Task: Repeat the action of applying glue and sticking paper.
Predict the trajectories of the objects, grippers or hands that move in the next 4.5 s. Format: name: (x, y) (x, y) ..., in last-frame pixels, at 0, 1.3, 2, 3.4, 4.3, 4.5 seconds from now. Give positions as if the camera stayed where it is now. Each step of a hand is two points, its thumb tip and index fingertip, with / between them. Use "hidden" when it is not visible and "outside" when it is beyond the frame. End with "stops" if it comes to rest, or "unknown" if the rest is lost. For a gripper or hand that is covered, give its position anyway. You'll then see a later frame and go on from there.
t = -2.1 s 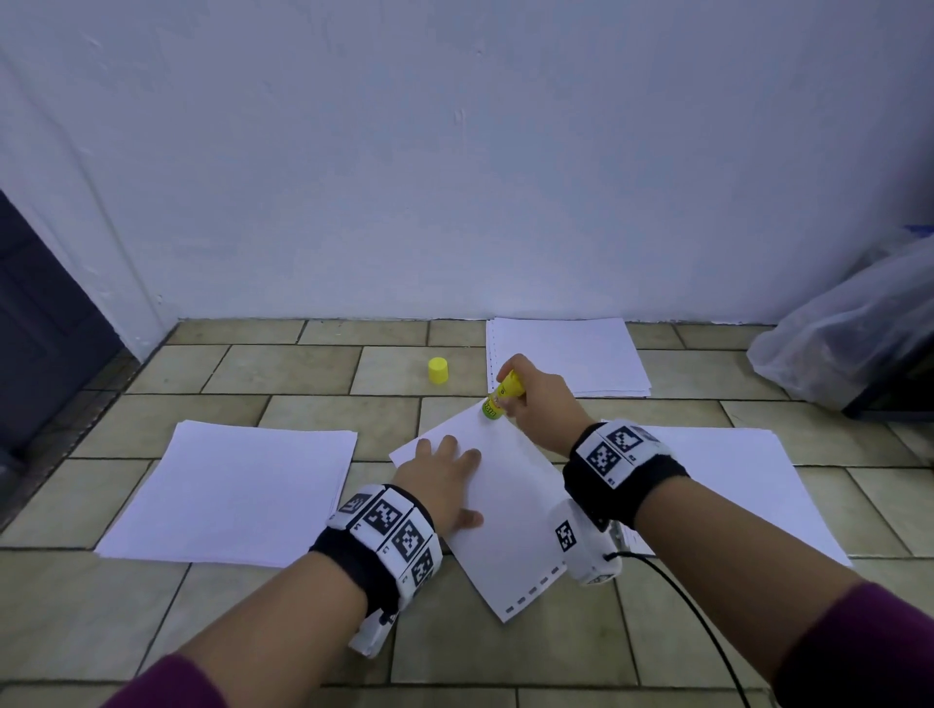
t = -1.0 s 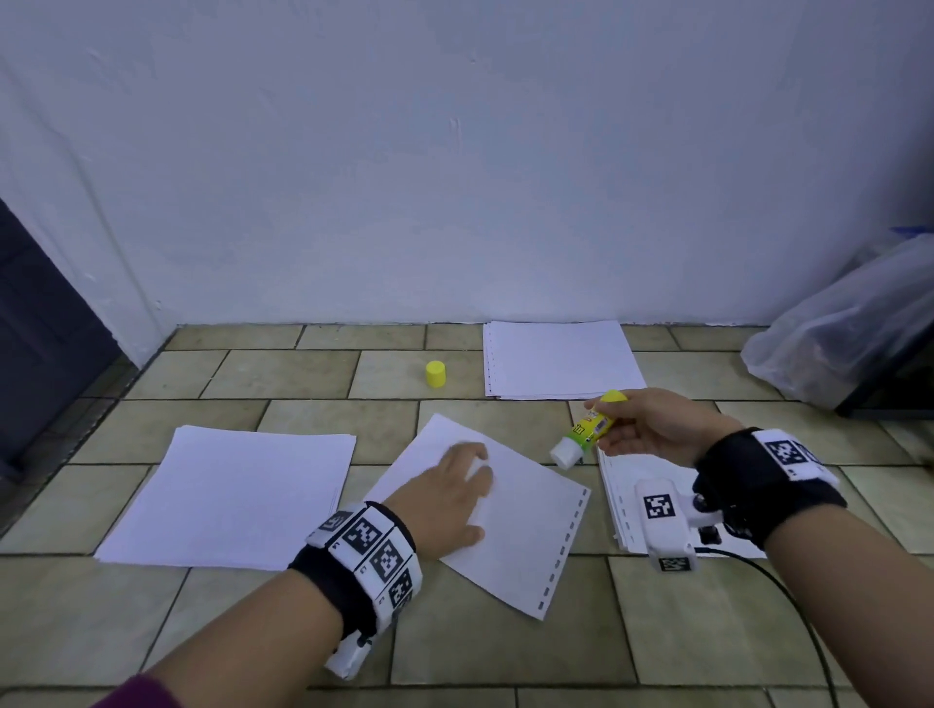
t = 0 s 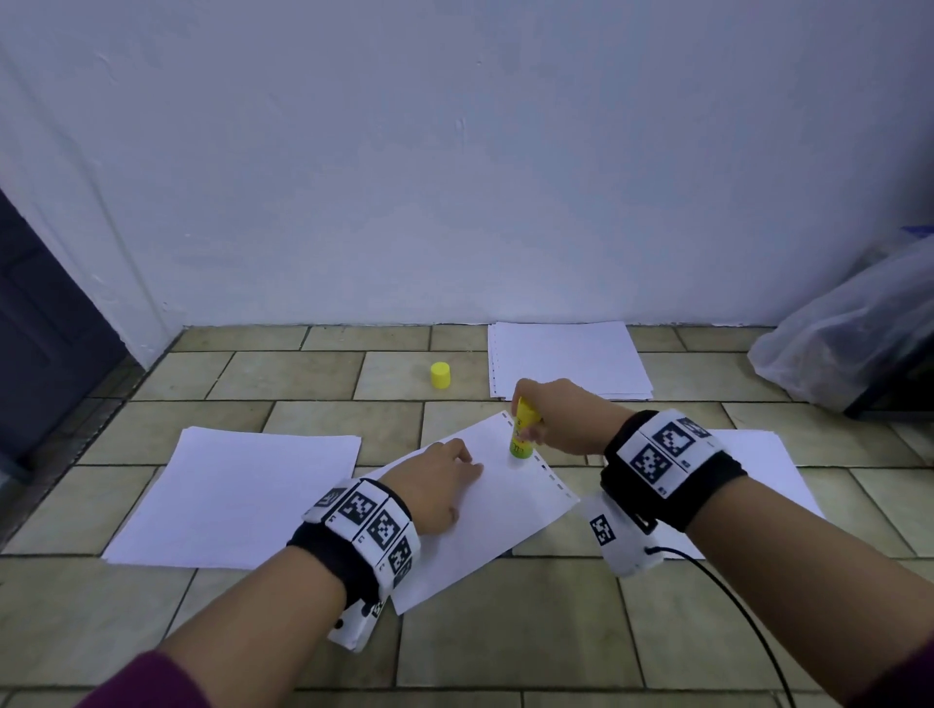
yellow glue stick: (524, 428) (498, 398) (571, 455) (467, 376) stops
white perforated paper sheet: (461, 507) (489, 510) (493, 511) (489, 486) (502, 488) (502, 488)
white perforated paper sheet: (737, 482) (737, 482) (737, 482) (737, 482) (737, 482) (716, 490)
left hand: (459, 503)/(485, 460) (478, 522)/(475, 460) (478, 524)/(477, 457) (435, 498)/(448, 446) (439, 525)/(452, 450) (437, 528)/(447, 447)
right hand: (521, 428)/(516, 408) (489, 402)/(493, 390) (561, 461)/(556, 446) (467, 389)/(471, 363) (634, 518)/(673, 447) (645, 525)/(673, 454)

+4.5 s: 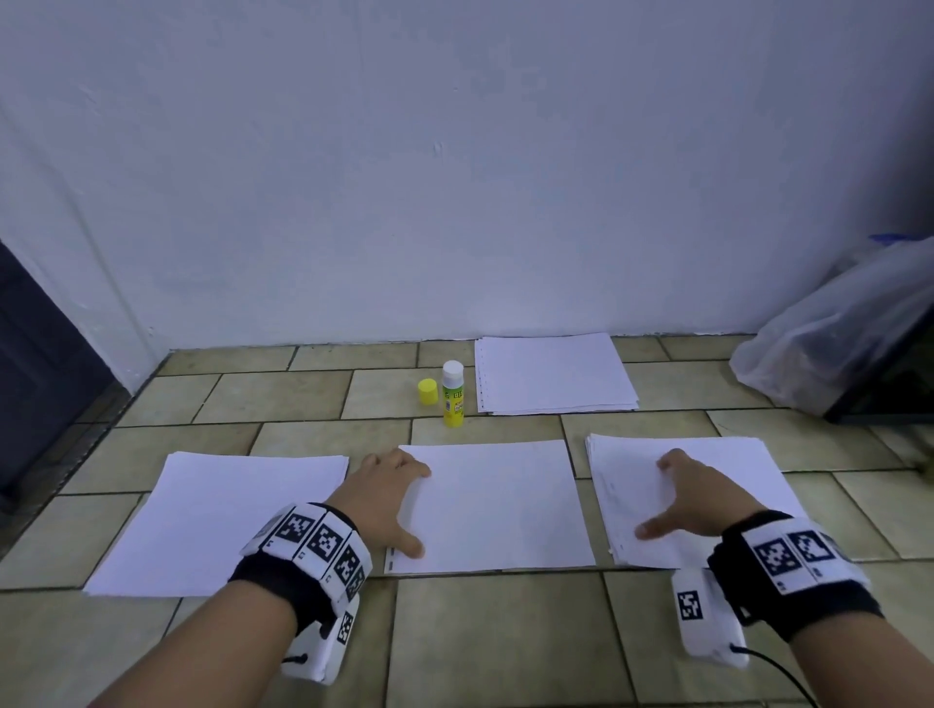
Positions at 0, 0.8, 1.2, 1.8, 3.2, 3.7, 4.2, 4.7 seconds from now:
white perforated paper sheet: (699, 499) (487, 491) (480, 491) (483, 487) (485, 493) (484, 496) stops
left hand: (426, 547)/(435, 464) (431, 550)/(429, 470) (435, 550)/(428, 481) (422, 549)/(421, 472) (420, 550)/(412, 460) (421, 550)/(414, 458) (421, 548)/(412, 456) (407, 565)/(412, 460)
right hand: (634, 536)/(659, 464) (452, 497)/(467, 474) (432, 494)/(464, 467) (427, 487)/(461, 463) (416, 514)/(451, 457) (418, 519)/(447, 450) (421, 523)/(444, 461) (425, 514)/(446, 461)

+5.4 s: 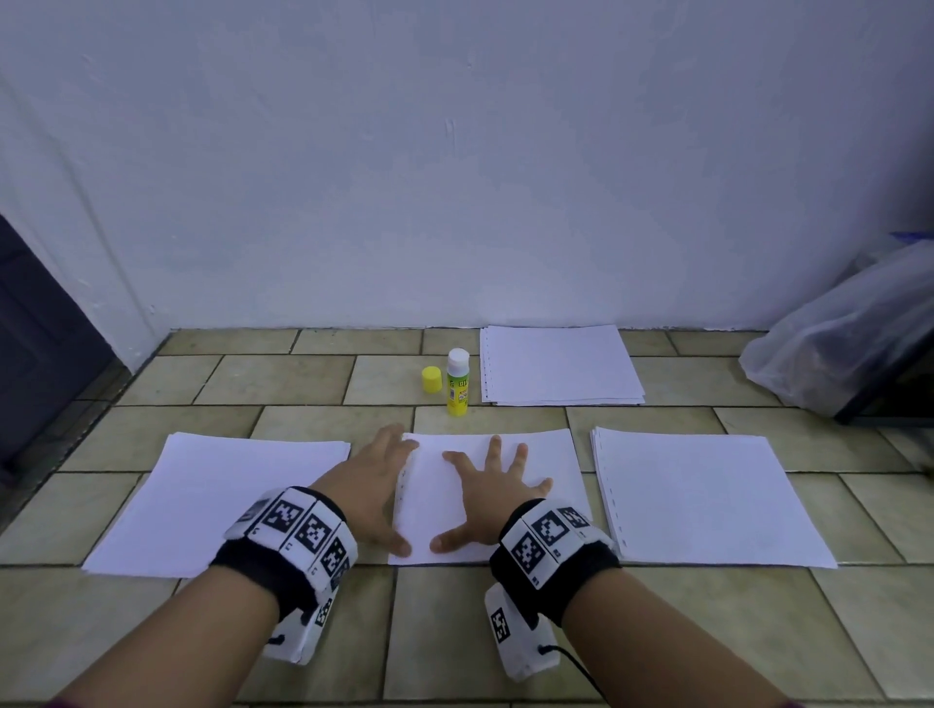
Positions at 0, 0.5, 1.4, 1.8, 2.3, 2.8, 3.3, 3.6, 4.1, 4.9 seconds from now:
white perforated paper sheet: (492, 493) (492, 494) (488, 496) (477, 522) (467, 545) (478, 526) (476, 526) (470, 541) (468, 521) (481, 504)
left hand: (410, 547)/(414, 440) (410, 543)/(416, 436) (405, 547)/(415, 439) (475, 525)/(469, 456) (434, 527)/(434, 486) (434, 546)/(414, 438) (434, 540)/(411, 450) (436, 534)/(440, 455) (405, 532)/(409, 491) (421, 536)/(398, 446)
right hand: (432, 548)/(451, 450) (417, 513)/(448, 452) (521, 487)/(549, 441) (513, 501)/(527, 463) (461, 511)/(463, 465) (442, 515)/(422, 444) (468, 515)/(496, 432) (463, 530)/(487, 446) (434, 542)/(451, 472) (505, 494)/(513, 438)

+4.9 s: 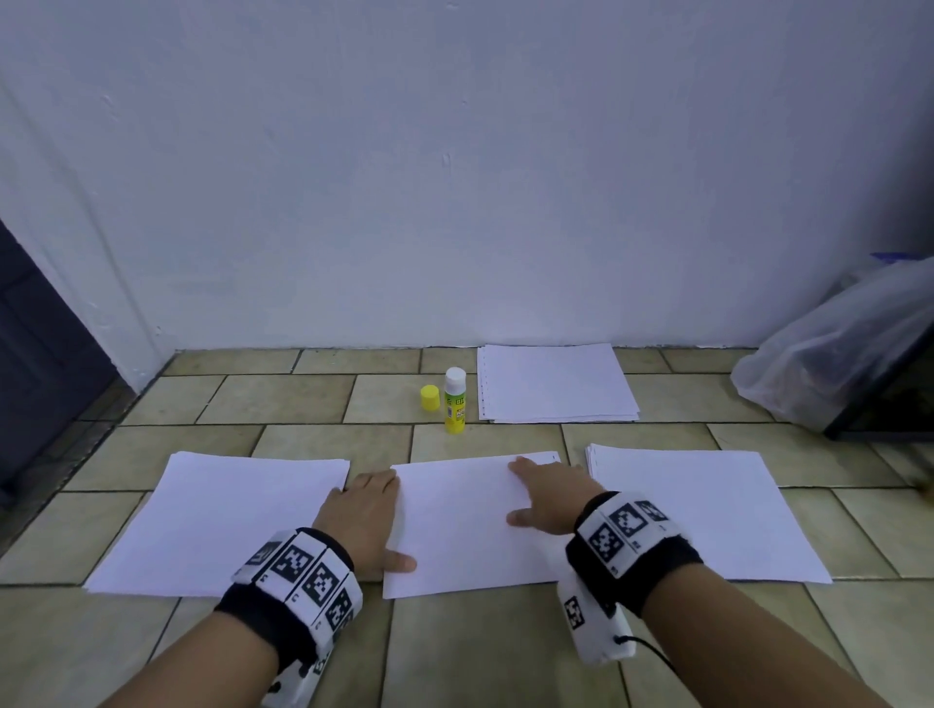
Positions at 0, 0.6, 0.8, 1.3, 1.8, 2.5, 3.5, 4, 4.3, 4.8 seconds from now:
white perforated paper sheet: (479, 521) (471, 545) (479, 552) (480, 545) (480, 548) (475, 520) (480, 506) (554, 474) (583, 359) (556, 365)
left hand: (419, 554)/(396, 464) (449, 534)/(461, 483) (434, 522)/(450, 512) (437, 535)/(431, 462) (431, 553)/(415, 508) (418, 543)/(411, 457) (426, 539)/(401, 455) (424, 543)/(410, 457) stops
right hand: (502, 511)/(510, 455) (523, 502)/(518, 474) (487, 515)/(487, 484) (468, 511)/(448, 468) (480, 526)/(503, 486) (516, 541)/(498, 459) (531, 527)/(512, 485) (624, 491)/(593, 451) (642, 391)/(625, 352) (604, 378)/(586, 352)

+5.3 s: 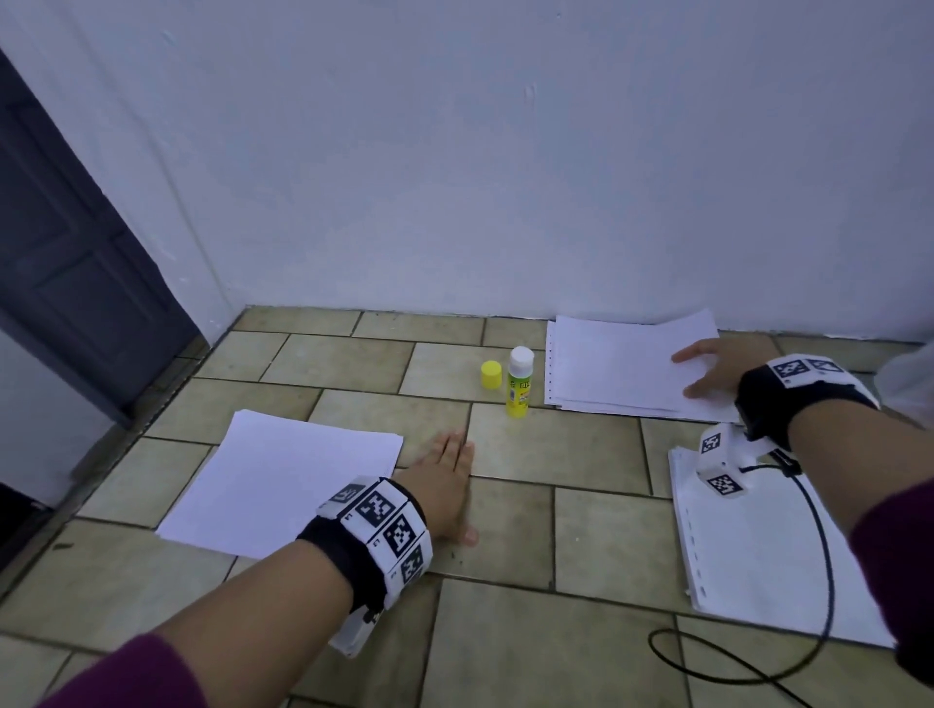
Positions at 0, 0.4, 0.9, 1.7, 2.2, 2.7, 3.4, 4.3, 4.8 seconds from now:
yellow glue stick: (520, 381) (520, 381) (520, 381) (520, 381) (520, 381) (520, 381) (520, 381) (576, 387) (598, 400)
white perforated paper sheet: (285, 483) (285, 483) (285, 483) (285, 483) (283, 485) (283, 486) (494, 514) (503, 510) (509, 509)
left hand: (476, 528)/(468, 434) (475, 531)/(467, 436) (476, 530)/(466, 434) (388, 534)/(344, 440) (361, 539)/(350, 432) (339, 492)/(355, 452) (500, 557)/(561, 505) (517, 564)/(553, 496) (534, 555)/(558, 483)
right hand: (688, 397)/(679, 364) (680, 380)/(679, 353) (622, 527)/(685, 438) (622, 570)/(684, 480) (622, 566)/(681, 473) (619, 554)/(677, 484) (650, 467)/(662, 470) (554, 386)/(578, 381) (588, 406)/(600, 385)

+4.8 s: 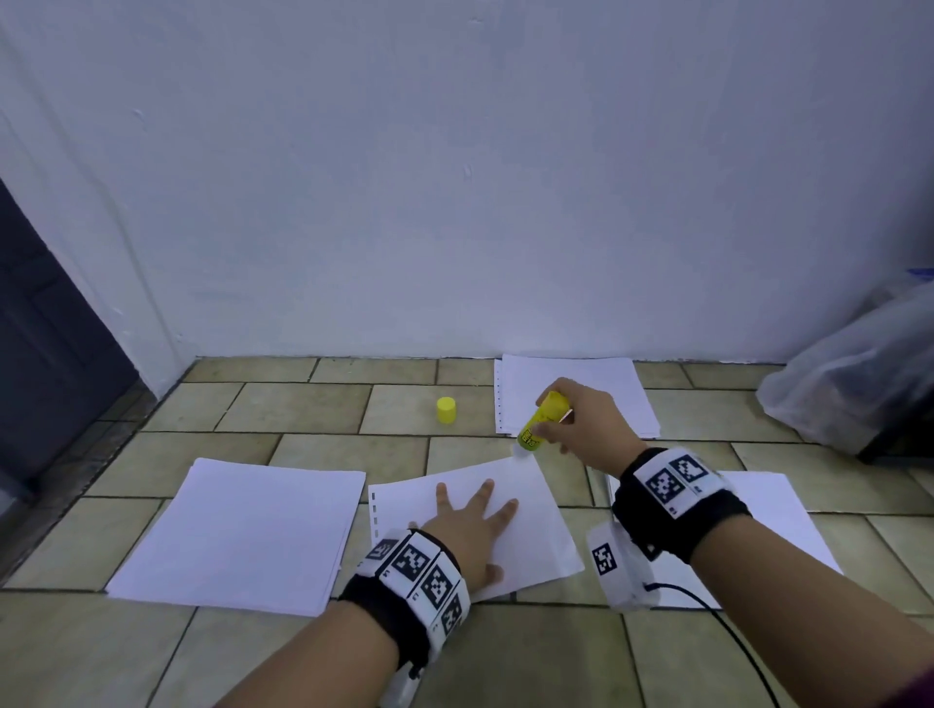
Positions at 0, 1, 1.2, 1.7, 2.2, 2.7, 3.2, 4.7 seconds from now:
yellow glue stick: (541, 423) (575, 521) (578, 495) (571, 464) (502, 427) (527, 461) (593, 512) (503, 446)
white perforated paper sheet: (470, 533) (471, 533) (466, 539) (477, 567) (500, 547) (502, 547) (503, 550) (472, 556)
left hand: (496, 572)/(512, 504) (498, 569)/(509, 507) (472, 547)/(504, 506) (499, 574)/(487, 510) (488, 570)/(488, 504) (487, 568)/(487, 502) (483, 577)/(487, 504) (472, 571)/(474, 503)
right hand: (534, 429)/(542, 409) (568, 525)/(558, 504) (570, 504)/(573, 470) (575, 451)/(583, 448) (500, 430)/(504, 410) (525, 464)/(517, 442) (586, 513)/(576, 496) (512, 447)/(495, 428)

